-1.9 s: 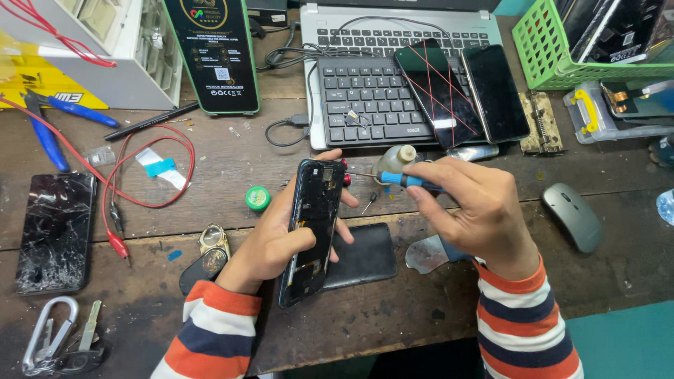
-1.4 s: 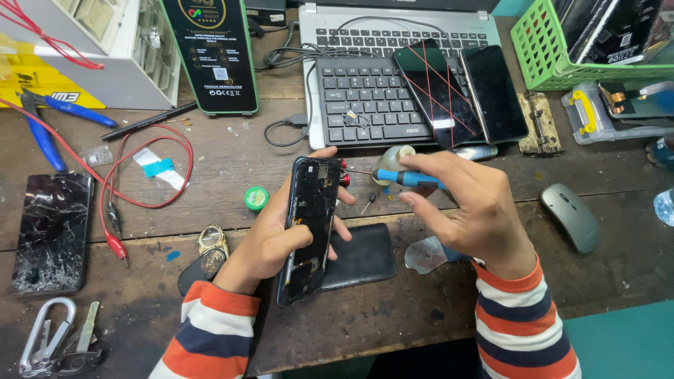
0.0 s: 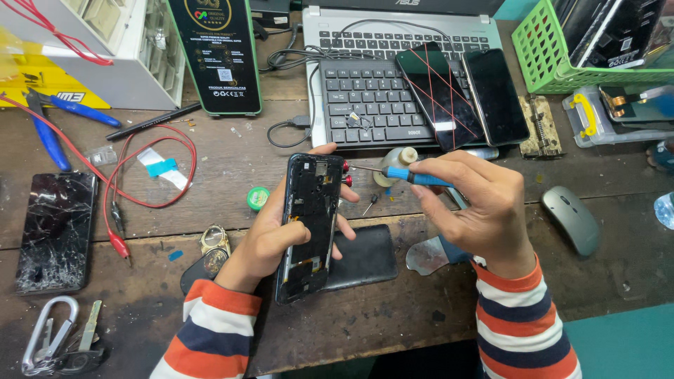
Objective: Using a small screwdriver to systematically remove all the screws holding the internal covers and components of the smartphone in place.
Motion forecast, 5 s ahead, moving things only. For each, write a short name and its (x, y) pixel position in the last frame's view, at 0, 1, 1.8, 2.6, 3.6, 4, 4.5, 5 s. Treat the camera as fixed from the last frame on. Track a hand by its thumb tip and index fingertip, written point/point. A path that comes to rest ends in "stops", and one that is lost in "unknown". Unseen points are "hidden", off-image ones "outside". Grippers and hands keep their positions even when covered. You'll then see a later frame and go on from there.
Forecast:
black smartphone with exposed internals: (310, 226) (313, 236) (313, 235) (317, 246) (343, 252) stops
blue precision screwdriver: (417, 177) (411, 188) (411, 188) (467, 172) (439, 176) (441, 180) (414, 182) (411, 185)
left hand: (313, 236)/(330, 149) (315, 243)/(343, 160) (317, 241)/(339, 157) (308, 252)/(347, 158) (336, 254)/(357, 173) (342, 258)/(365, 178) stops
right hand: (413, 180)/(415, 170) (413, 190)/(408, 181) (415, 191)/(404, 185) (470, 182)/(491, 162) (450, 186)/(501, 161) (448, 189)/(500, 167) (426, 190)/(454, 174) (407, 192)/(466, 166)

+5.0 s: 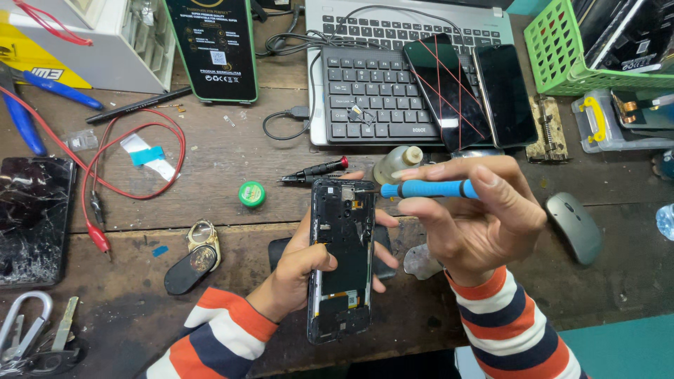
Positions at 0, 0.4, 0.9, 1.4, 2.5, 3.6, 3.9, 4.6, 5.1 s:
black smartphone with exposed internals: (341, 260) (340, 258) (346, 262) (359, 257) (358, 254) (353, 255) (352, 255) (340, 244) (340, 245)
blue precision screwdriver: (418, 189) (418, 183) (428, 185) (433, 184) (425, 179) (446, 163) (449, 163) (420, 189) (401, 211)
left hand: (336, 265)/(361, 175) (335, 265)/(357, 174) (342, 268)/(364, 179) (361, 263)/(371, 198) (360, 257)/(368, 195) (350, 260)/(367, 192) (347, 264)/(366, 192) (335, 251)/(341, 171) (335, 252)/(341, 169)
right hand: (412, 196)/(484, 174) (435, 182)/(473, 162) (451, 189)/(470, 159) (441, 190)/(463, 164) (437, 176)/(461, 153) (449, 168)/(503, 129) (453, 165)/(512, 125) (418, 193)/(473, 169) (396, 238)/(423, 215)

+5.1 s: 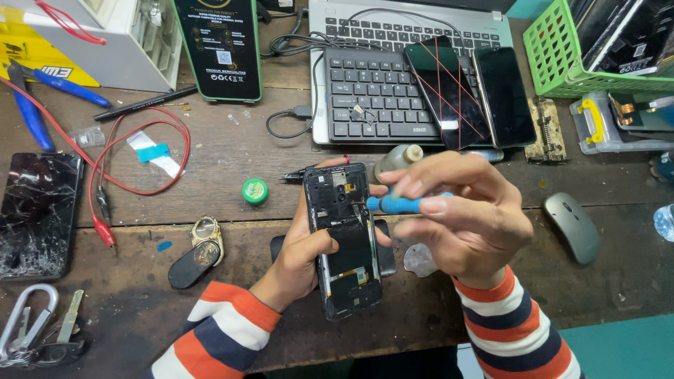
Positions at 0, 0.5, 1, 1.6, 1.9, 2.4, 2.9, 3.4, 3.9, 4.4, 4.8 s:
black smartphone with exposed internals: (343, 240) (345, 241) (345, 241) (348, 242) (346, 241) (347, 241) (347, 241) (347, 242) (347, 243) (351, 249) (354, 253)
blue precision screwdriver: (403, 204) (410, 187) (406, 190) (408, 193) (408, 190) (412, 190) (418, 188) (414, 191) (423, 186) (427, 188) (445, 188)
left hand: (339, 247)/(345, 166) (338, 248)/(344, 167) (340, 246)/(344, 166) (341, 248)/(347, 165) (341, 246)/(346, 167) (342, 246)/(347, 167) (344, 245)/(345, 166) (343, 245)/(347, 166) (340, 248)/(347, 167) (347, 256)/(359, 174) (351, 257)/(367, 177)
right hand: (399, 230)/(425, 207) (425, 186)/(449, 158) (422, 185)/(446, 166) (422, 198)/(438, 171) (428, 194)/(433, 166) (432, 196)/(450, 163) (435, 194)/(457, 159) (433, 197)/(455, 161) (426, 193)/(474, 166) (429, 199)/(478, 166) (452, 192)/(513, 159)

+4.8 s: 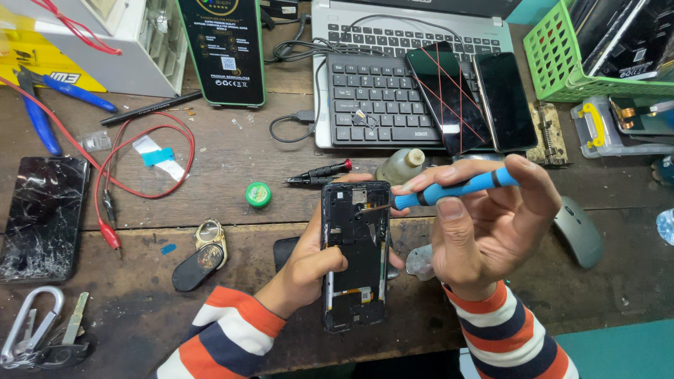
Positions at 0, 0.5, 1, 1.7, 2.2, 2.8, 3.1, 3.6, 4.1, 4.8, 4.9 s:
blue precision screwdriver: (444, 192) (460, 195) (458, 205) (427, 219) (413, 210) (367, 177) (357, 184) (351, 180) (356, 176) (361, 170) (361, 175)
left hand: (352, 260)/(368, 181) (348, 268)/(373, 185) (360, 265)/(380, 192) (358, 267)/(378, 191) (359, 266)/(376, 194) (350, 262)/(361, 181) (350, 258)/(365, 172) (346, 256)/(357, 175) (348, 257)/(362, 184) (348, 254)/(360, 174) (348, 256)/(360, 164)
right hand: (451, 196)/(511, 163) (472, 202)/(543, 169) (467, 216)/(542, 189) (432, 229)/(483, 231) (441, 215)/(467, 199) (383, 169)/(381, 145) (372, 175)/(373, 155) (381, 174)/(371, 153) (380, 164)/(368, 145) (403, 159)/(382, 125) (384, 161)/(384, 134)

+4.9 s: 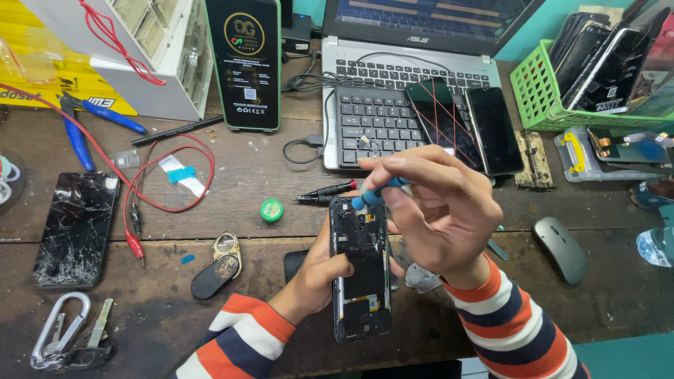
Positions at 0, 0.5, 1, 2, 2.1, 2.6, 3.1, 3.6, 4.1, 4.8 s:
blue precision screwdriver: (374, 195) (372, 188) (388, 167) (377, 172) (371, 183) (373, 185) (376, 179) stops
left hand: (356, 266)/(366, 185) (355, 264)/(363, 194) (354, 264)/(361, 191) (354, 268)/(366, 200) (356, 265)/(364, 201) (352, 275)/(371, 210) (352, 272)/(368, 203) stops
right hand: (392, 184)/(393, 163) (389, 179)/(385, 147) (383, 178)/(409, 123) (367, 187)/(397, 137) (349, 198)/(386, 152) (391, 178)/(392, 154) (392, 177)/(400, 142) (396, 172)/(393, 136) (390, 175)/(397, 145) (382, 179)/(395, 146)

